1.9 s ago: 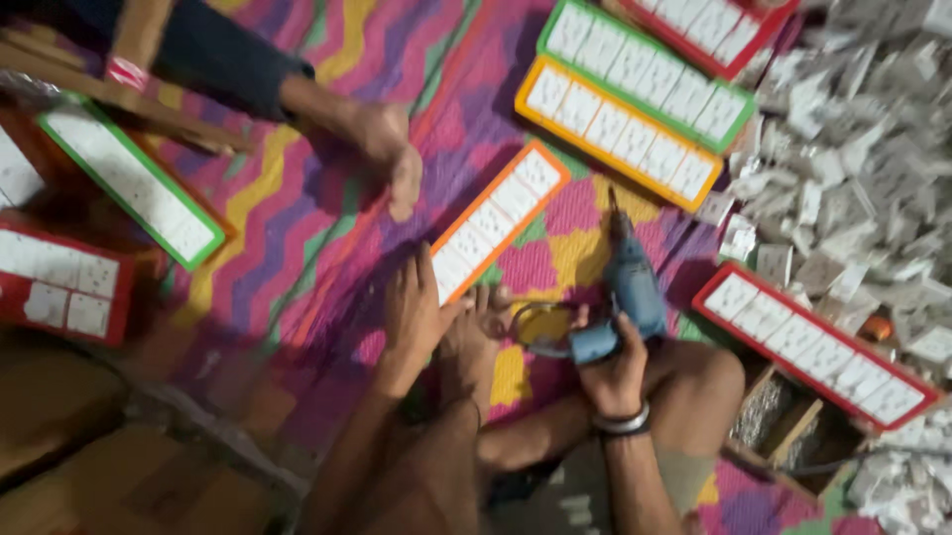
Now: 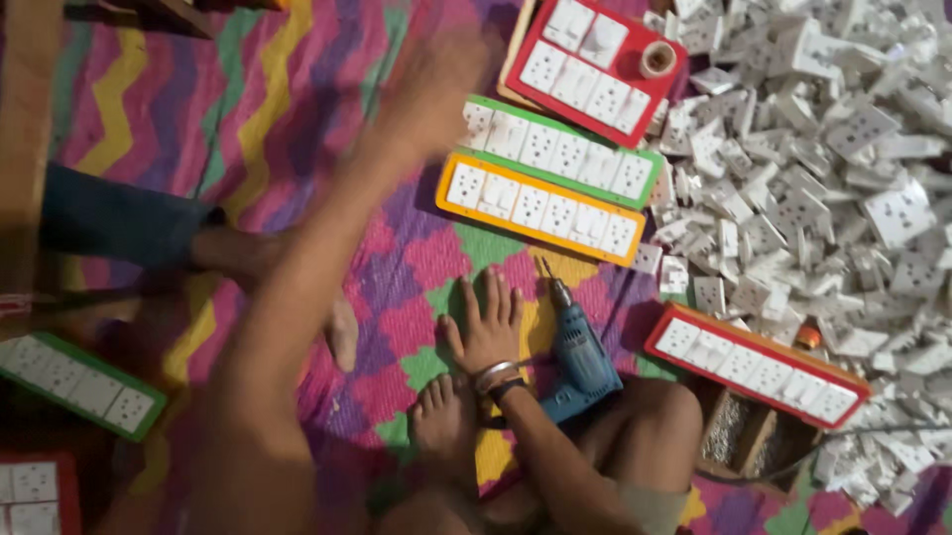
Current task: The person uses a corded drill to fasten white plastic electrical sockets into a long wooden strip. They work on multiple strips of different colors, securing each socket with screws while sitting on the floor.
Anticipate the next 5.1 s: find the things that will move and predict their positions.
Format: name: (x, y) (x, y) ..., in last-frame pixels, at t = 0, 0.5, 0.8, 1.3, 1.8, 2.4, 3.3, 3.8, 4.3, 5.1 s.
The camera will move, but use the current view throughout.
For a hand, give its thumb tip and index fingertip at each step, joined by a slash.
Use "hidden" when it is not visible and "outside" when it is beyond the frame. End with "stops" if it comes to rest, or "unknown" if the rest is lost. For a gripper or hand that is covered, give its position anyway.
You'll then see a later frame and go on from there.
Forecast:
blue corded drill: (582, 354) (583, 358) (597, 375) (719, 437) (649, 404) (626, 395) (652, 378) (659, 346) (657, 353) (647, 360)
yellow socket panel: (540, 210) (530, 221) (471, 274) (476, 262) (498, 248) (495, 247) (495, 240) (485, 247) (485, 253) (484, 256)
long wooden box: (535, 226) (532, 235) (480, 292) (488, 286) (511, 273) (511, 274) (515, 282) stops
right hand: (447, 324)/(467, 283) (561, 417)/(588, 398) (613, 407)/(596, 400) (706, 506)/(697, 445) (625, 450)/(642, 408) (606, 442)/(631, 402) (622, 436)/(638, 391) (636, 403)/(635, 357) (633, 407)/(631, 361) (620, 416)/(624, 376)

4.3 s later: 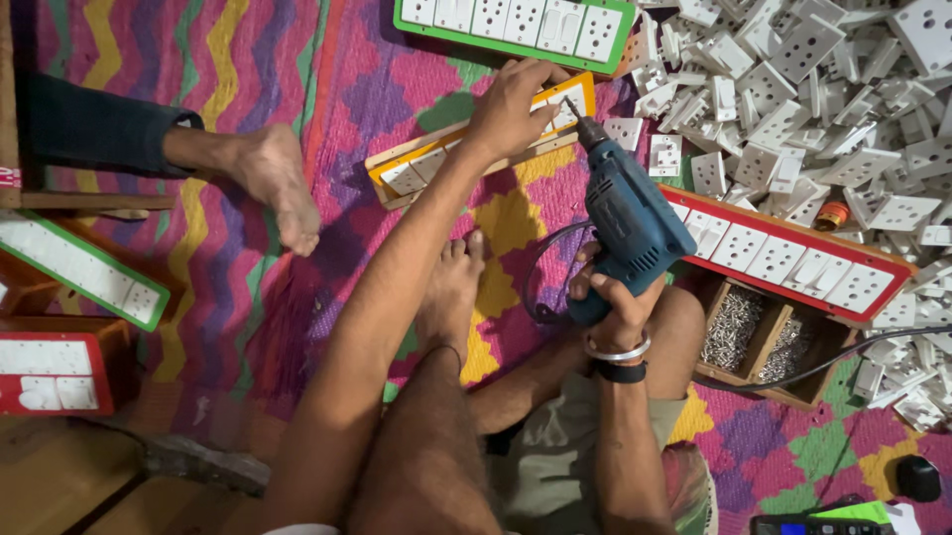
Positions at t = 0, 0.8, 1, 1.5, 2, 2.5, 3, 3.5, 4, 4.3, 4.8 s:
blue corded drill: (632, 215) (618, 224) (601, 234) (602, 233) (603, 233) (595, 235) (581, 234) (574, 237) (550, 244) stops
left hand: (555, 108)/(561, 81) (546, 121)/(554, 85) (533, 125)/(535, 96) (530, 124)/(531, 98) (532, 126)/(533, 98) (527, 132)/(533, 94) (515, 127)/(513, 103) (497, 143)/(506, 98) (488, 142)/(484, 115) stops
right hand: (600, 279)/(606, 230) (583, 288)/(595, 246) (569, 297)/(593, 252) (571, 294)/(581, 251) (573, 294)/(581, 249) (562, 296)/(583, 250) (555, 296)/(578, 252) (545, 302)/(596, 233) (526, 309)/(576, 233) stops

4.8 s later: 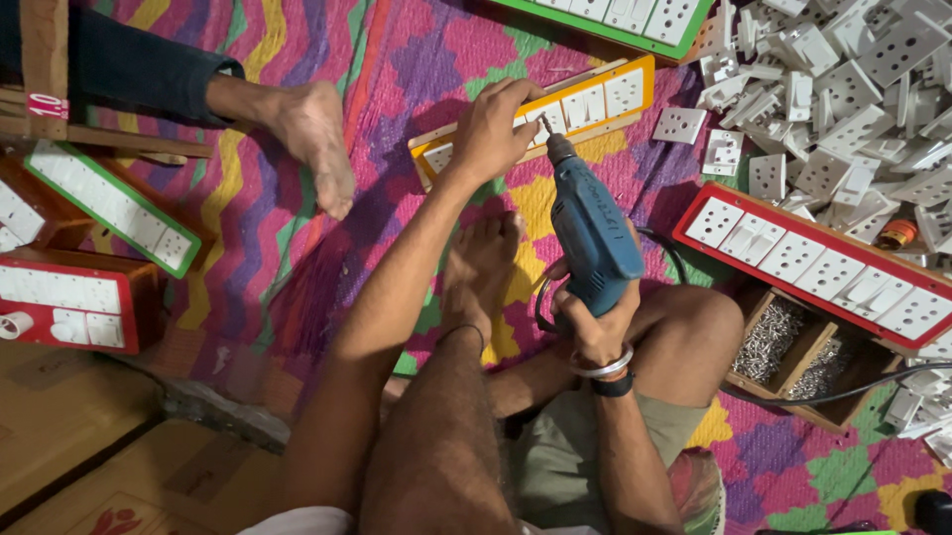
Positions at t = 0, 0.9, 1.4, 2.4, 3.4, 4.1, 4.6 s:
blue corded drill: (593, 229) (587, 227) (596, 224) (595, 217) (595, 217) (596, 219) (574, 221)
yellow socket panel: (535, 120) (547, 112) (569, 95) (572, 99) (577, 99) (569, 102) (576, 99)
left hand: (536, 125)/(536, 98) (549, 115)/(554, 91) (525, 120)/(533, 88) stops
right hand: (563, 292)/(617, 222) (563, 289)/(628, 217) (565, 293)/(619, 222) (565, 283)/(594, 228) (564, 276)/(615, 214) (568, 275)/(619, 208) (553, 276)/(612, 214)

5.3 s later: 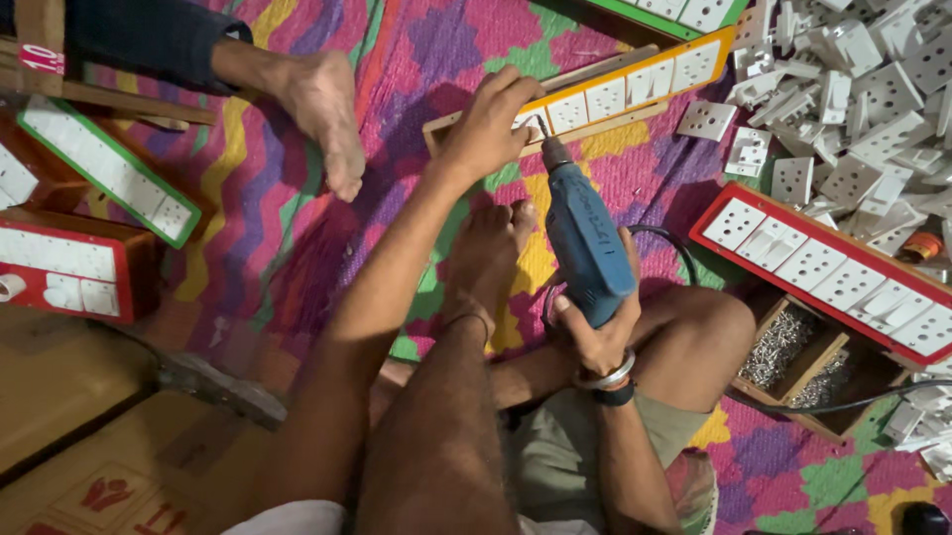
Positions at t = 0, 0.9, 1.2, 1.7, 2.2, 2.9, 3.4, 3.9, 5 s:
blue corded drill: (586, 238) (573, 239) (568, 236) (562, 235) (536, 243) (537, 237) (532, 238) (532, 238) (697, 255)
left hand: (531, 131)/(541, 93) (516, 135)/(528, 92) (515, 129)/(514, 98) (511, 134)/(513, 98) (484, 135)/(485, 107) (480, 136)/(480, 105) (478, 135)/(481, 104) (478, 137)/(480, 106) (671, 76)/(684, 26)
right hand: (560, 302)/(624, 237) (547, 297)/(610, 230) (541, 296)/(602, 229) (537, 287)/(596, 222) (517, 302)/(570, 234) (520, 297)/(572, 228) (515, 298)/(567, 229) (513, 300)/(564, 229) (666, 279)/(699, 259)

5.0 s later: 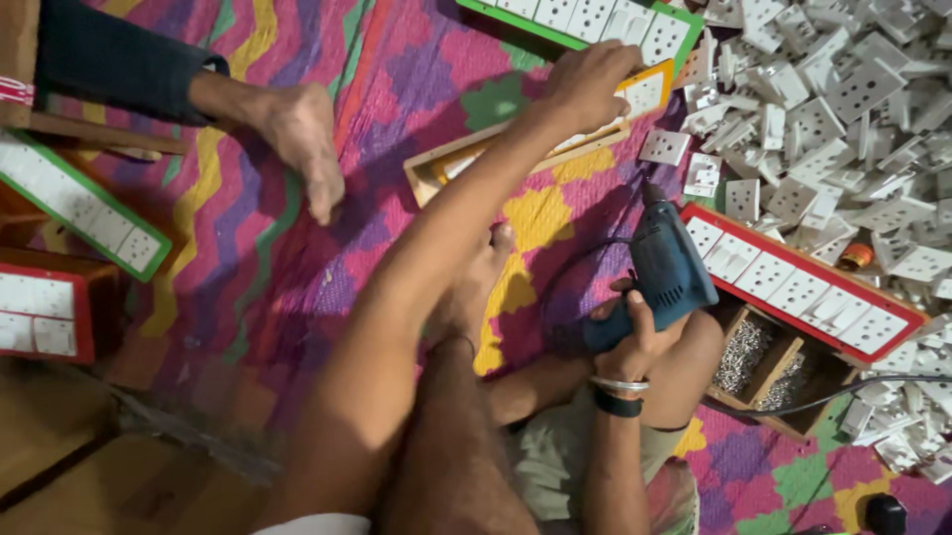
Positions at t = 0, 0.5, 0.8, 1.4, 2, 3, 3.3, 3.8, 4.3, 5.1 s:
blue corded drill: (665, 267) (659, 275) (662, 277) (645, 237) (654, 237) (639, 259) (632, 258) (616, 259) (593, 270) (565, 279)
yellow socket panel: (555, 128) (453, 140) (504, 168) (495, 146) (489, 158) (495, 166) (497, 165) (497, 161) (496, 155) (512, 158)
left hand: (629, 100)/(638, 54) (394, 150)/(359, 107) (401, 199)/(396, 173) (562, 134)/(571, 95) (555, 144)/(572, 113) (546, 156)/(554, 125) (541, 162)/(556, 122) (531, 154)/(540, 129) (503, 163)/(508, 134) (480, 173)/(485, 144)
right hand: (638, 292)/(667, 271) (627, 298)/(661, 282) (625, 302)/(661, 284) (616, 296)/(627, 254) (640, 285)/(631, 259) (620, 307)/(616, 266) (609, 311)/(613, 265) (596, 308)/(598, 271) (576, 328)/(575, 281) (550, 338)/(565, 281)

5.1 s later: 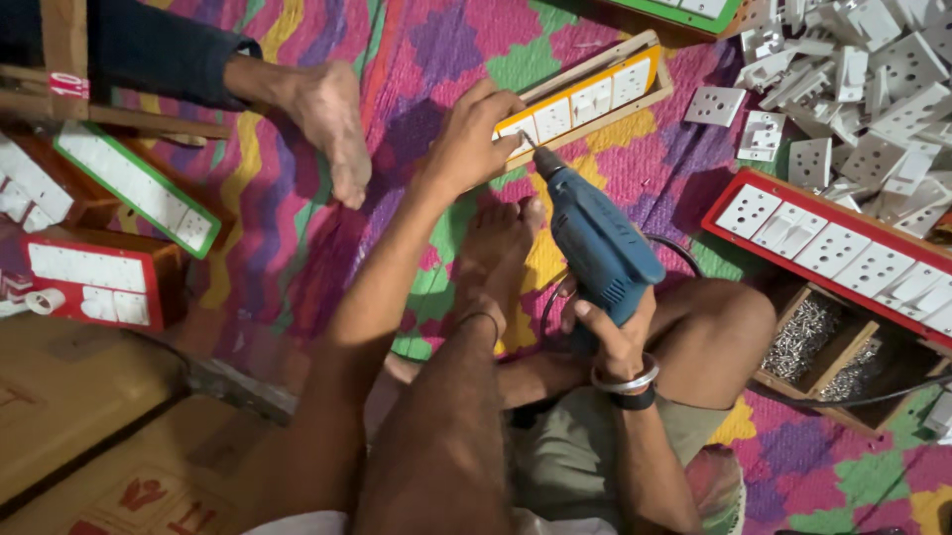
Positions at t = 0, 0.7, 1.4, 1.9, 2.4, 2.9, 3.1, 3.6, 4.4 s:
blue corded drill: (599, 242) (586, 244) (567, 241) (547, 252) (548, 246) (534, 257) (521, 258) (519, 259) (698, 251)
long wooden box: (553, 108) (553, 108) (553, 108) (553, 108) (553, 108) (553, 108) (553, 108) (553, 108) (555, 135)
left hand: (513, 137)/(518, 105) (493, 152)/(503, 108) (481, 147)/(481, 120) (467, 159)/(464, 130) (467, 159)/(460, 129) (443, 164)/(452, 122) (439, 165)/(437, 133) (442, 164)/(438, 140) (480, 172)/(458, 135)
right hand: (581, 304)/(600, 245) (566, 306)/(583, 252) (552, 300)/(565, 250) (534, 318)/(577, 237) (535, 314)/(573, 233) (520, 322)/(565, 241) (513, 327)/(554, 245) (514, 321)/(552, 243) (685, 299)/(665, 271)

